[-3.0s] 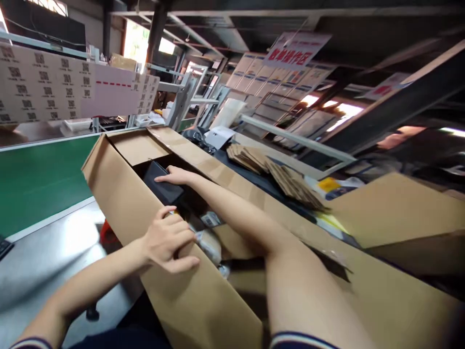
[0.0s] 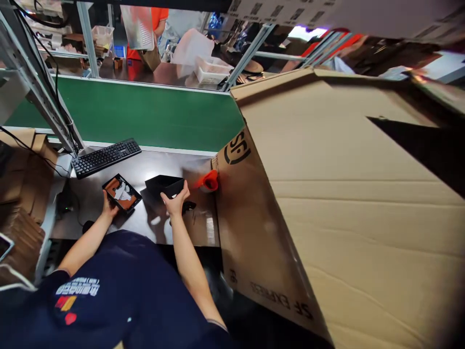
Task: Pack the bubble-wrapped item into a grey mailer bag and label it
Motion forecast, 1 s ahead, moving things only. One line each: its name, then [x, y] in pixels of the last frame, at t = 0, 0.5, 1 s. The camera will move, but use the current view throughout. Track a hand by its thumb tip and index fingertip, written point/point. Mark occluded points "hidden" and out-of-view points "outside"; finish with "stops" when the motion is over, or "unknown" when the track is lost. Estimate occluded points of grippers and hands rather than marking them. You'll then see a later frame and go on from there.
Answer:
black box base with brown insert: [122, 195] [130, 199] [128, 197]
left hand: [105, 185]/[120, 187] [124, 193]/[119, 187] [119, 193]/[117, 195]
right hand: [162, 192]/[184, 181] [153, 216]/[163, 205] [137, 205]/[138, 197]

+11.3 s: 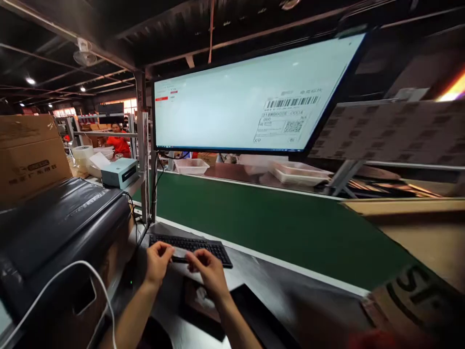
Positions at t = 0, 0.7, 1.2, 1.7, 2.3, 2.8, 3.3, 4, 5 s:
small white tag: [179, 254] [195, 248] [182, 260] [170, 271] [159, 280] [177, 247] [185, 210] [178, 209] [181, 217]
left hand: [177, 244]/[174, 249] [170, 259]/[163, 244] [153, 269]/[152, 253] [153, 269]/[152, 253] [154, 268]/[154, 253] [171, 243]/[164, 231] [184, 209]/[180, 217] [186, 210]/[179, 215] [188, 217]/[179, 223]
right hand: [188, 250]/[193, 258] [191, 243]/[194, 246] [167, 266]/[161, 263] [169, 262]/[164, 250] [190, 260]/[187, 251] [180, 242]/[177, 245] [188, 211]/[189, 219] [219, 252]/[220, 251] [213, 269]/[214, 268]

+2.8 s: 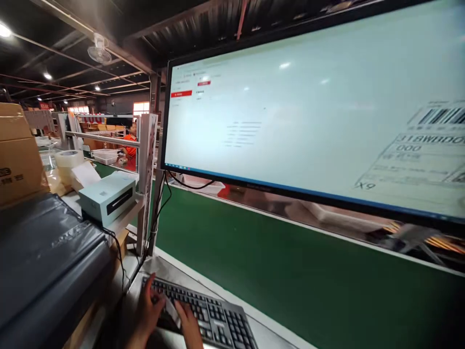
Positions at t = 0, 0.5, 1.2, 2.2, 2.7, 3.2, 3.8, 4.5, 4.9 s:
small white tag: [171, 310] [190, 276] [178, 273] [182, 286] [188, 288] [191, 292] [185, 289] [179, 287] [180, 287]
left hand: [164, 301]/[156, 277] [189, 278]/[180, 285] [192, 281]/[179, 284] [194, 292]/[178, 294] [201, 295]/[184, 299] [204, 297]/[185, 299] [198, 294]/[181, 299] [191, 291]/[176, 296] [192, 294]/[176, 297]
right hand: [177, 305]/[172, 305] [195, 281]/[195, 291] [233, 333]/[235, 328] outside/[223, 348] [214, 329]/[218, 321] [233, 347]/[239, 338] [223, 341]/[223, 333] [229, 344]/[239, 339] outside/[227, 335]

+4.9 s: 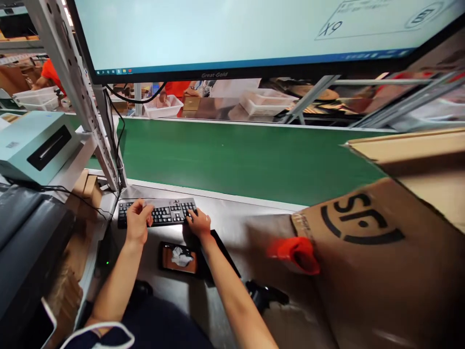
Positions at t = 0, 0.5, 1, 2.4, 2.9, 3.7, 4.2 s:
right hand: [189, 217]/[189, 210] [184, 217]/[184, 213] [192, 219]/[194, 213] [194, 219]/[193, 211] [196, 224]/[193, 214] [190, 218]/[187, 212] [190, 219]/[187, 215]

